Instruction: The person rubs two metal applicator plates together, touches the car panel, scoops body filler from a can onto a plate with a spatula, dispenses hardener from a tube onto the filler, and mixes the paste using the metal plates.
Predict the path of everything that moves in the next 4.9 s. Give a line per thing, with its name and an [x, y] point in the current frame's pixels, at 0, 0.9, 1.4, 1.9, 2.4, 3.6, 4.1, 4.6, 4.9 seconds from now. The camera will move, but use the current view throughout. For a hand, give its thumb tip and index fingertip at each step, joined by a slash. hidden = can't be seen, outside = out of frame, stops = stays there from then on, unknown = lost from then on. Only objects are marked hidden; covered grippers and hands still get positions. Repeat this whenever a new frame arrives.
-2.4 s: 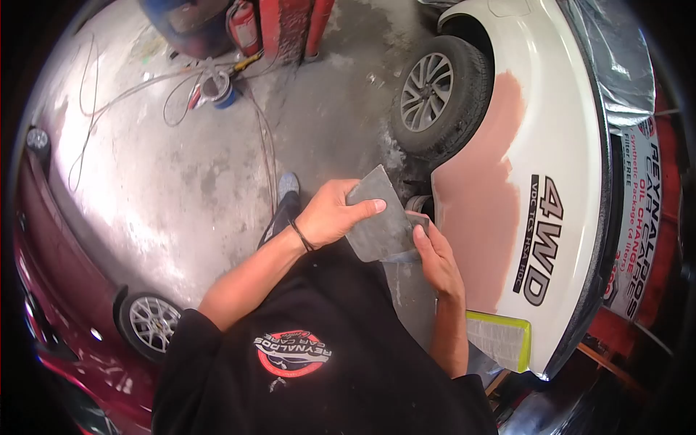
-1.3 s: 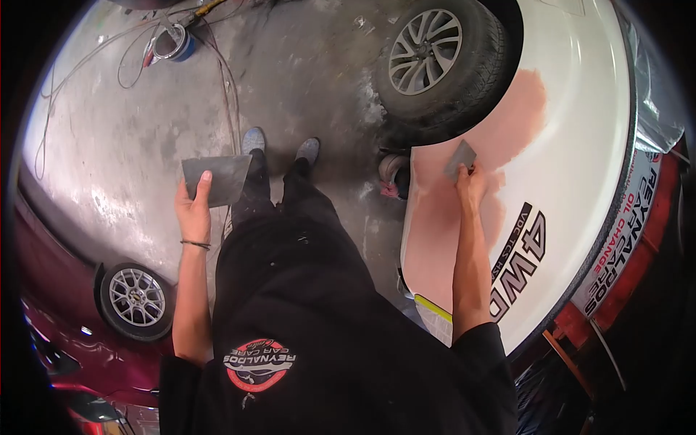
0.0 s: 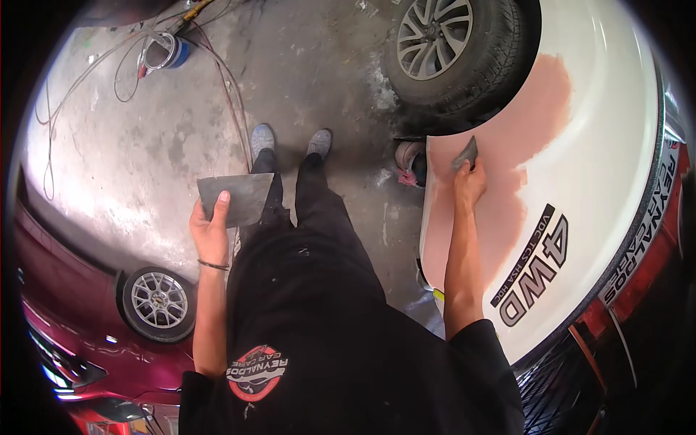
larger metal applicator plate: [237, 199] [276, 188] [365, 219] [343, 206] [392, 271] [214, 398] [183, 421] [148, 389] [159, 390]
smaller metal applicator plate: [467, 153] [392, 193] [449, 217] [423, 220] [425, 296] [243, 427] [226, 413] [179, 416] [198, 422]
left hand: [223, 194]/[223, 188] [248, 176]/[253, 153] [362, 243]/[357, 188] [341, 219]/[341, 163] [380, 290]/[401, 261] [211, 411]/[220, 378] [176, 424]/[194, 419] [157, 405]/[166, 391] [166, 405]/[180, 391]
right hand: [467, 161]/[475, 157] [402, 201]/[395, 196] [432, 229]/[459, 199] [409, 233]/[431, 204] [423, 299]/[432, 279] [240, 433]/[241, 418] [230, 423]/[240, 408] [168, 418]/[181, 410] [184, 422]/[191, 410]

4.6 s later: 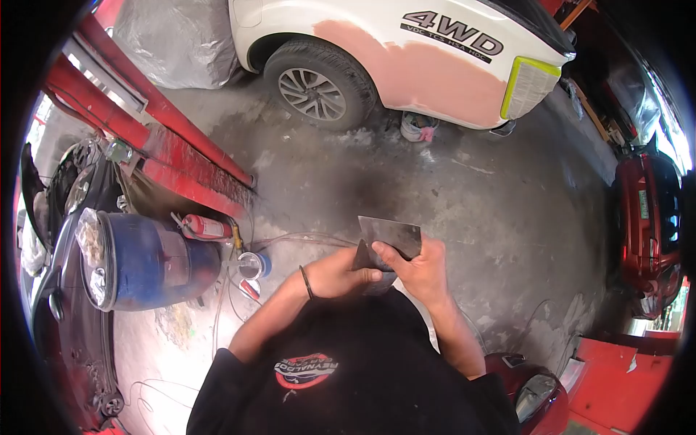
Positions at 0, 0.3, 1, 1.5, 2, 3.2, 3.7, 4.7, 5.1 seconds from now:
larger metal applicator plate: [364, 262] [366, 241] [377, 239] [386, 236] hidden [310, 248] [262, 231] [253, 256] [268, 233]
smaller metal applicator plate: [391, 240] [403, 223] [419, 230] [416, 254] [374, 249] [349, 196] [270, 234] [259, 263] [277, 240]
left hand: [383, 276]/[387, 262] [383, 256]/[382, 230] [390, 258]/[396, 207] [380, 281]/[393, 219] [365, 289]/[372, 265] [309, 248]/[313, 222] [253, 234]/[264, 232] [245, 258]/[251, 258] [258, 232]/[263, 233]
right hand: [381, 245]/[387, 232] [389, 226]/[389, 218] [413, 228]/[413, 216] [385, 251]/[385, 239] [359, 255]/[368, 248] [356, 193]/[361, 180] [342, 260]/[345, 260] [396, 309]/[399, 307] [426, 313]/[416, 310]

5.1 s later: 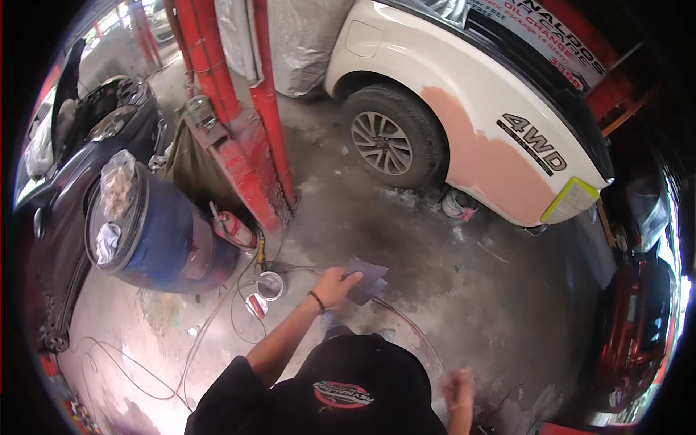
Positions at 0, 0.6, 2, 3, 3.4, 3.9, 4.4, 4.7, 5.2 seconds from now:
larger metal applicator plate: [365, 279] [315, 304] [284, 338] [292, 326] [345, 269] [449, 256] [442, 281] [460, 298] [435, 311]
smaller metal applicator plate: [373, 288] [320, 310] [287, 346] [295, 333] [353, 273] [400, 252] [418, 263] [423, 275] [430, 294]
left hand: [360, 277]/[356, 277] [313, 300]/[302, 306] [286, 333]/[278, 336] [293, 317]/[281, 321] [338, 265]/[342, 269] [388, 248]/[404, 248] [420, 274]/[426, 257] [438, 304]/[457, 273] [421, 320]/[443, 290]
right hand: [468, 373]/[457, 370] [483, 388]/[469, 382] [417, 413]/[396, 431] [457, 398]/[435, 402] [438, 339]/[436, 343] [451, 266]/[450, 256] [443, 276]/[448, 266] [461, 287]/[466, 279] [422, 308]/[425, 302]

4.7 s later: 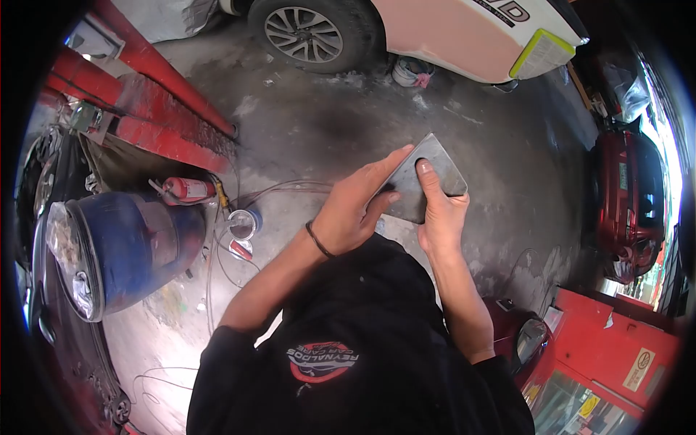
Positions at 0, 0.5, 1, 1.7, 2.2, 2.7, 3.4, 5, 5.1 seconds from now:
larger metal applicator plate: [426, 181] [393, 210] [387, 213] [372, 182] [374, 124] [368, 153] [354, 170] hidden hidden
smaller metal applicator plate: [358, 162] [379, 186] [339, 198] [313, 195] [350, 127] [359, 160] [351, 176] hidden hidden
left hand: [395, 197]/[407, 147] [378, 226]/[397, 176] [343, 205]/[351, 185] [329, 203]/[337, 175] [324, 193]/[323, 192] [352, 209]/[355, 217] [325, 119]/[324, 127] unknown
right hand: [423, 165]/[429, 153] [372, 211]/[375, 201] [391, 188]/[379, 186] [359, 175]/[367, 167] [368, 114]/[369, 115] [357, 148]/[360, 153] [349, 160]/[354, 165] unknown

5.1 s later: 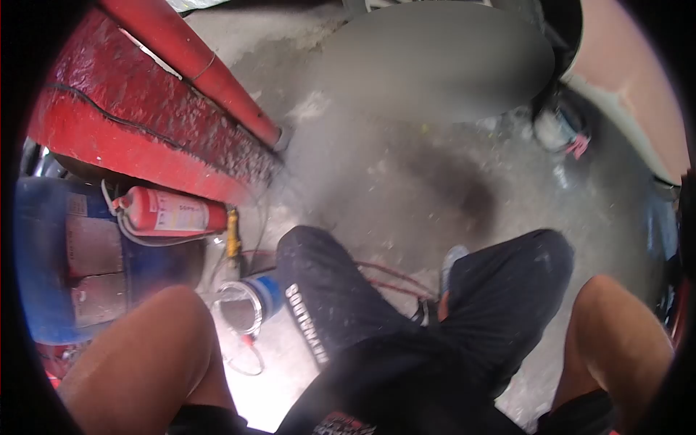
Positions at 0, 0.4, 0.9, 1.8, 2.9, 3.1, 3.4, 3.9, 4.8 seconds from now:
larger metal applicator plate: hidden hidden [410, 194] [466, 115] [467, 95] [460, 94] [446, 87] [368, 167] [367, 178]
smaller metal applicator plate: hidden hidden [365, 191] hidden hidden hidden [422, 76] [319, 196] [319, 199]

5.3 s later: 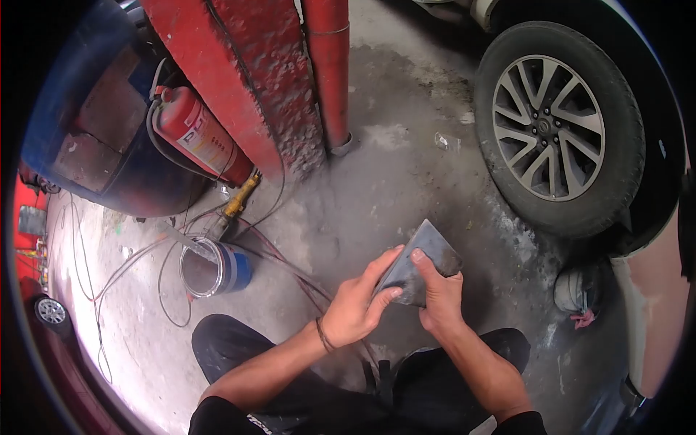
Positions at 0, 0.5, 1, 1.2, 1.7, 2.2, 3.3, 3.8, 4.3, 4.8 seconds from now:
larger metal applicator plate: [422, 264] [385, 272] [409, 249] [411, 285] [419, 296] [459, 260] [640, 267] [659, 271] [662, 269] [543, 203]
smaller metal applicator plate: [387, 276] [360, 281] [378, 274] [366, 266] [391, 299] [382, 256] [449, 260] [430, 259] [428, 262] [429, 270]
left hand: [399, 293]/[396, 248] [379, 300]/[380, 284] [379, 276]/[382, 274] [372, 263]/[372, 258] [402, 289]/[399, 276] [363, 224]/[362, 236] [436, 256]/[445, 264] [423, 255]/[425, 261] [424, 259]/[425, 261] [427, 269]/[427, 238]
right hand: [415, 256]/[417, 247] [382, 274]/[385, 258] [414, 252]/[402, 245] [400, 280]/[397, 275] [414, 309]/[415, 293] [473, 250]/[460, 241] [640, 265]/[637, 259] [661, 274]/[663, 274] [664, 271]/[666, 270] [569, 215]/[561, 195]

